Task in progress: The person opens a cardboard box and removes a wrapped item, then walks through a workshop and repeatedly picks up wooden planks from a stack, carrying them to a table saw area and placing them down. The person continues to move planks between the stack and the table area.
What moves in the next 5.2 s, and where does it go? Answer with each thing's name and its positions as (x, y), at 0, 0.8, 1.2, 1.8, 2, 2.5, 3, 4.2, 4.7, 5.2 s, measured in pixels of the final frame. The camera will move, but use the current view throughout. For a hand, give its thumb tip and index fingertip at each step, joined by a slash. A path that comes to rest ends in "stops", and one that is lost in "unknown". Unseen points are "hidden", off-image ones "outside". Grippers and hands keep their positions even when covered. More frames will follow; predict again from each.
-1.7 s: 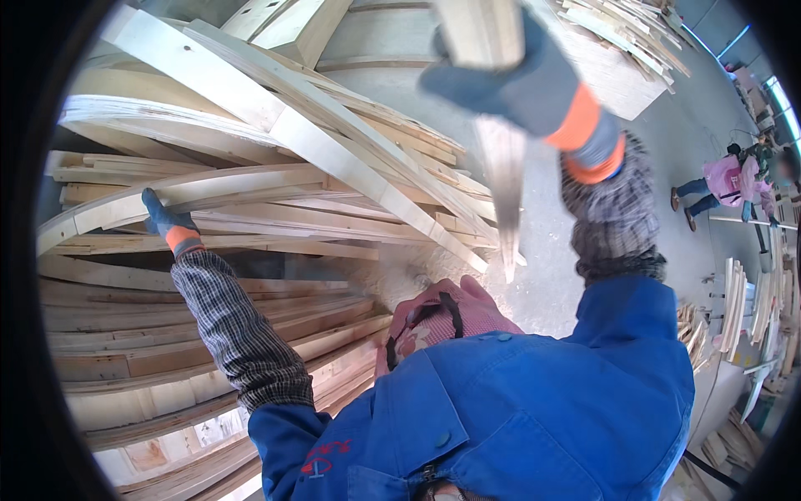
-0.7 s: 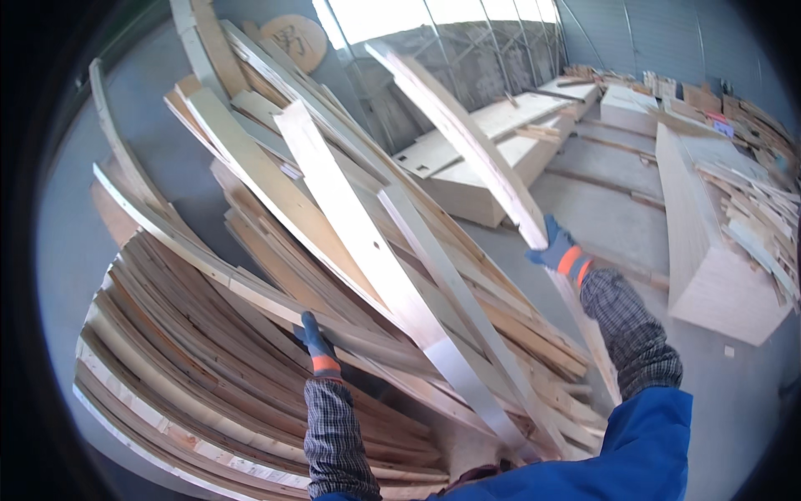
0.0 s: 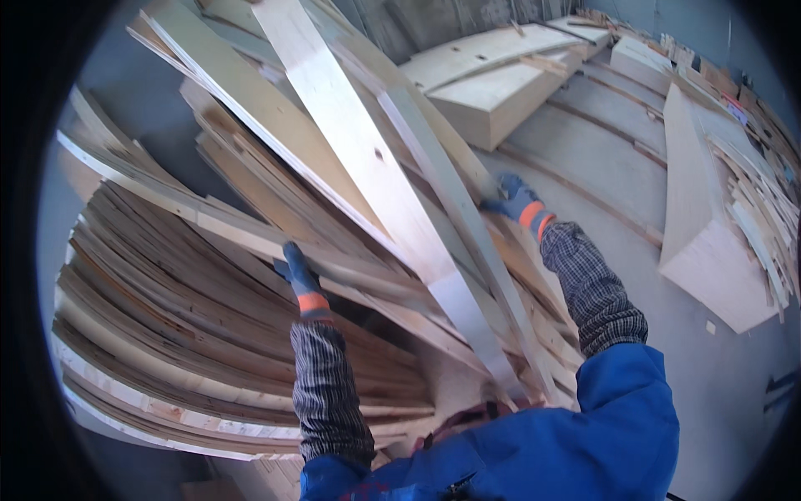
bundle of long curved planks: (278, 247) (340, 256) (347, 260) (321, 258) (289, 239) (290, 237) (313, 244) (349, 268) (290, 262) (276, 244)
tapered layered plank: (473, 175) (542, 270) (542, 270) (542, 270) (542, 270) hidden hidden hidden hidden hidden
narrow tapered plank: (466, 219) (513, 256) (629, 297) (583, 213) (534, 167) (484, 185) (449, 166) stops
wide pale plank with a knot: (400, 213) (400, 213) (400, 213) (400, 213) (400, 213) (400, 213) (455, 231) (637, 209) (489, 155) (387, 111)
left hand: (290, 246)/(284, 246) (295, 229)/(290, 233) (292, 224)/(286, 233) (288, 236)/(284, 235) (291, 235)/(286, 235) (307, 234)/(288, 239) (300, 228)/(287, 239) (296, 244)/(291, 238) (295, 262)/(286, 259) (311, 251)/(294, 248)
right hand: (484, 205)/(498, 181) (514, 297)/(537, 277) (618, 265)/(635, 228) (566, 218)/(582, 188) (538, 225)/(552, 200) (513, 245)/(530, 216) (471, 319)/(491, 283) (624, 229)/(646, 174) (528, 220)/(525, 182) (486, 282)/(500, 232)

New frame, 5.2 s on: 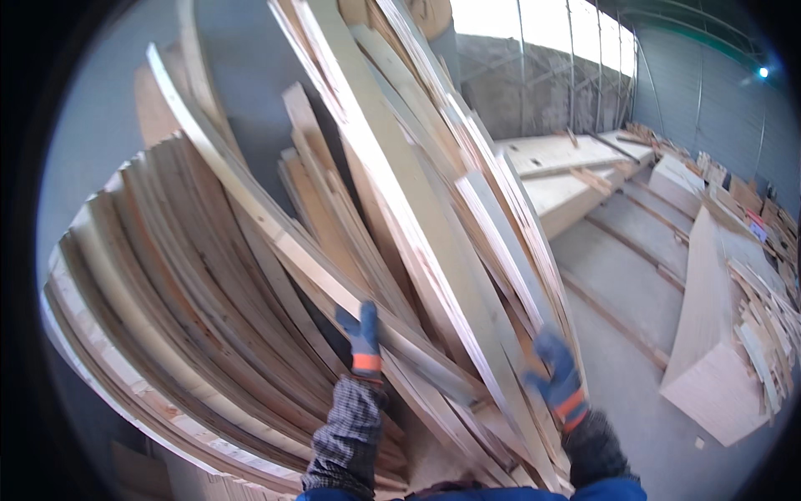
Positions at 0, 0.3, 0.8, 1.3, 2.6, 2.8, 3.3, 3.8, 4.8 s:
bundle of long curved planks: (332, 286) (343, 257) (344, 256) (350, 257) (340, 293) (332, 291) (336, 296) (360, 283) (389, 322)
long wide curved plank: (425, 238) (452, 226) (450, 225) (490, 197) (594, 229) (531, 189) (524, 197) (553, 215) (553, 215)
medium pinkish layered plank: (475, 263) (475, 263) (475, 263) (475, 263) (475, 263) (475, 263) (475, 263) (492, 285) (658, 335)
left hand: (367, 305)/(346, 296) (389, 291)/(359, 285) (387, 285)/(357, 281) (398, 281)/(369, 271) (352, 294)/(339, 293) (354, 301)/(332, 296) (360, 304)/(338, 305) (378, 283)/(356, 278) (361, 284)/(345, 281)
right hand: (525, 374)/(546, 334) (494, 386)/(523, 352) (491, 384)/(522, 349) (527, 406)/(551, 372) (604, 331)/(616, 305) (574, 316)/(584, 293) (567, 314)/(578, 282) (505, 369)/(529, 343) (645, 338)/(656, 324)

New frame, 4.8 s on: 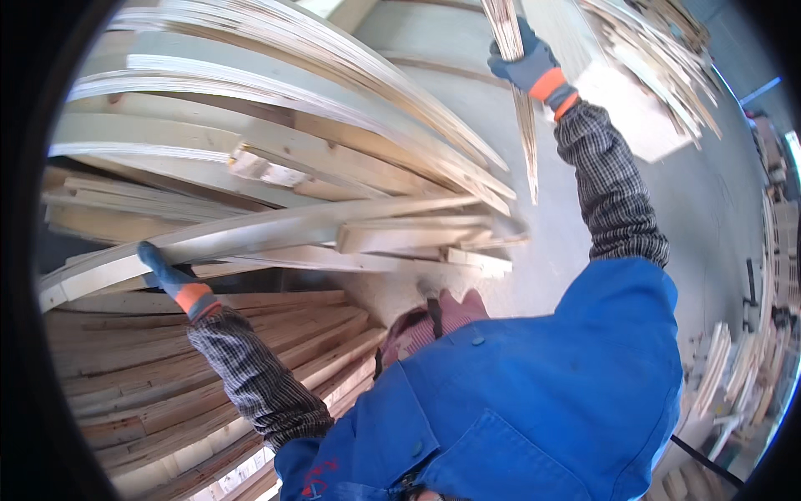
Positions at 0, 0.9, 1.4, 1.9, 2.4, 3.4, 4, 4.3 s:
bundle of long curved planks: (206, 240) (155, 252) (156, 246) (159, 242) (209, 235) (248, 244) (239, 251) (235, 255)
narrow tapered plank: (338, 103) (338, 103) (294, 71) (335, 101) stops
medium pinkish layered plank: (511, 50) (353, 32) (353, 31) (353, 31) hidden hidden hidden hidden
short wooden wedge: (413, 234) (413, 234) (413, 234) (413, 234) (405, 236) (585, 138) (508, 109) (479, 107)
left hand: (150, 242)/(151, 249) (172, 241)/(159, 251) (162, 229)/(154, 240) (154, 232)/(149, 244) (145, 236)/(148, 245) (135, 261)/(139, 252) (133, 276)/(145, 258) (135, 279)/(146, 261)
right hand: (496, 64)/(503, 44) (405, 88)/(415, 52) (363, 131)/(379, 88) (362, 225)/(370, 185) (361, 244)/(361, 218) (579, 115)/(604, 92) (492, 105)/(508, 74) (466, 107)/(473, 73)

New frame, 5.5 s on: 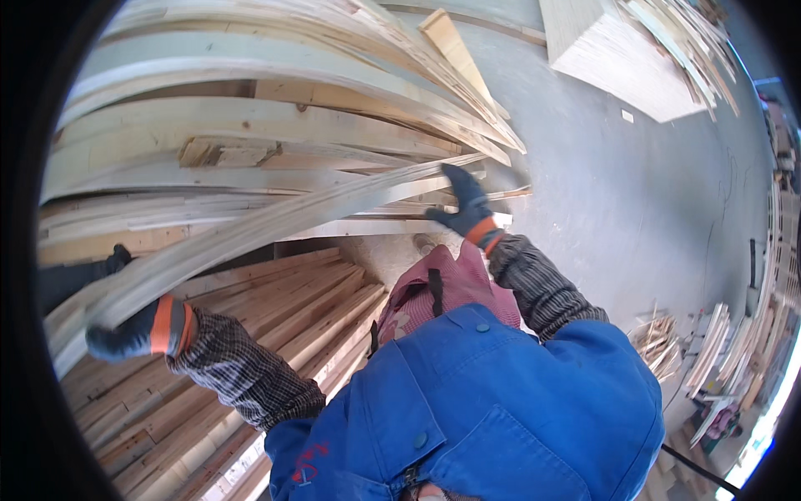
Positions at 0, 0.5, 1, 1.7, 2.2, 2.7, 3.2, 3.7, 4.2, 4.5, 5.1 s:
bundle of long curved planks: (213, 248) (243, 249) (342, 327) (703, 258) (755, 142) (760, 79) (739, 44) (719, 15) hidden (727, 65) (727, 65)
left hand: (95, 330)/(93, 272) (89, 351)/(60, 291) (235, 429)/(168, 327) unknown
right hand: (430, 211)/(446, 166) (375, 219)/(379, 183) (461, 257)/(487, 229) (644, 237)/(672, 225) (700, 166)/(715, 165) (711, 105)/(718, 109) (700, 71)/(706, 66) (697, 55)/(697, 51) (697, 60)/(700, 59) (697, 81)/(703, 85) (612, 135)/(611, 131)

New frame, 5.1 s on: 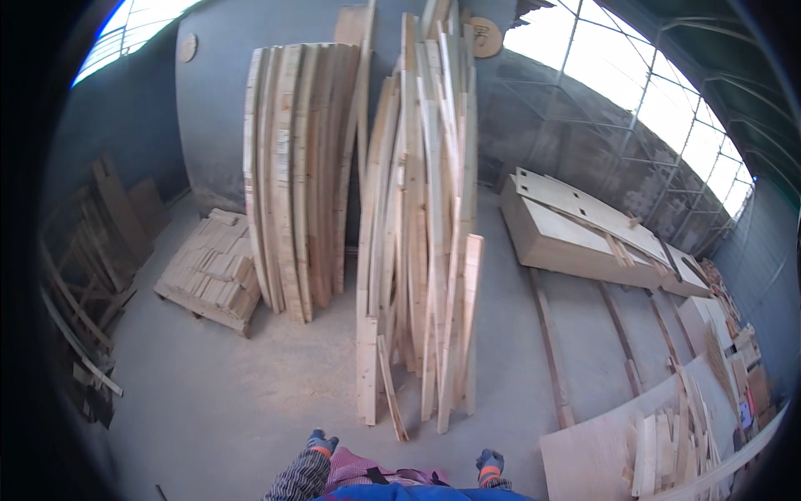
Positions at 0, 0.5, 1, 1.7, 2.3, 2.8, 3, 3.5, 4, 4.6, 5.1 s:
thick bundle of planks: (378, 207) (378, 207) (378, 207) (378, 207) (378, 207) (378, 207) (390, 168) (393, 155) (386, 144) (380, 142) (437, 170)
left hand: (337, 442)/(322, 436) (308, 451)/(299, 455) (297, 376)/(289, 377) (313, 244)/(313, 247) (342, 213)/(342, 217) (362, 212)/(365, 222) (371, 213)/(378, 220) (381, 213)/(387, 222) (375, 217)/(382, 226) (371, 215)/(381, 224) (421, 226)/(431, 235)
right hand: (484, 452)/(489, 452) (434, 377)/(437, 376) (426, 340)/(429, 340) (387, 237)/(394, 232) (382, 214)/(393, 207) (377, 190)/(394, 184) (372, 179)/(391, 175) (367, 181)/(389, 173) (359, 184)/(383, 173) (350, 183)/(385, 171) (422, 202)/(445, 195)

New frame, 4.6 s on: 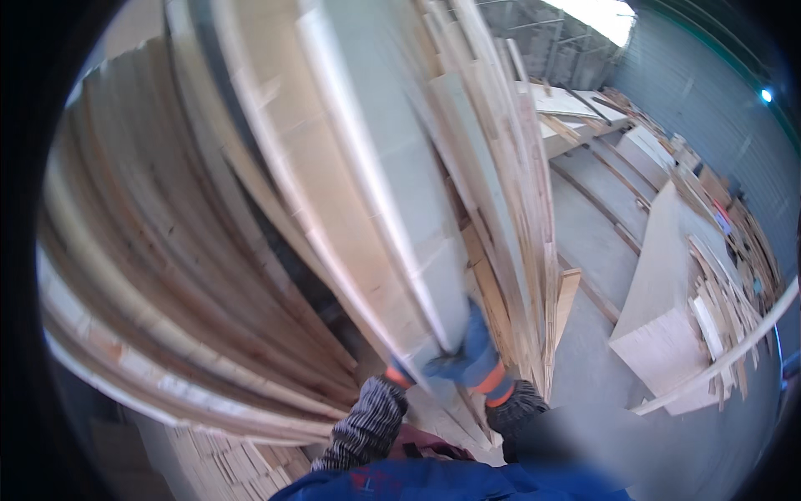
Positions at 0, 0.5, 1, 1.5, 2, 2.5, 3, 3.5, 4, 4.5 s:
thick bundle of planks: (363, 213) (571, 249) (522, 229) (518, 244) stops
long thin curved plank: (244, 163) (244, 163) (244, 163) (244, 163) (244, 163) (281, 214) (250, 246) (164, 276) (167, 325) (194, 345)
short flat slat: hidden (314, 236) (314, 236) (314, 236) (314, 236) (314, 236) (314, 236) (314, 236) (290, 233) (295, 201)
left hand: (419, 331)/(438, 328) (512, 302)/(525, 301) (486, 271)/(497, 274) (487, 274)/(490, 273) (327, 279)/(320, 279) (302, 219)/(294, 221) (314, 285)/(310, 279) (283, 334)/(277, 325) (278, 341)/(272, 334) (272, 348)/(263, 347)
right hand: (423, 374)/(456, 292) (567, 313)/(578, 272) (535, 266)/(545, 232) (546, 285)/(555, 255) (543, 380)/(545, 369) (512, 410)/(513, 402) (498, 414)/(499, 405) (432, 382)/(434, 369) (333, 281)/(351, 261) (308, 246)/(321, 226)

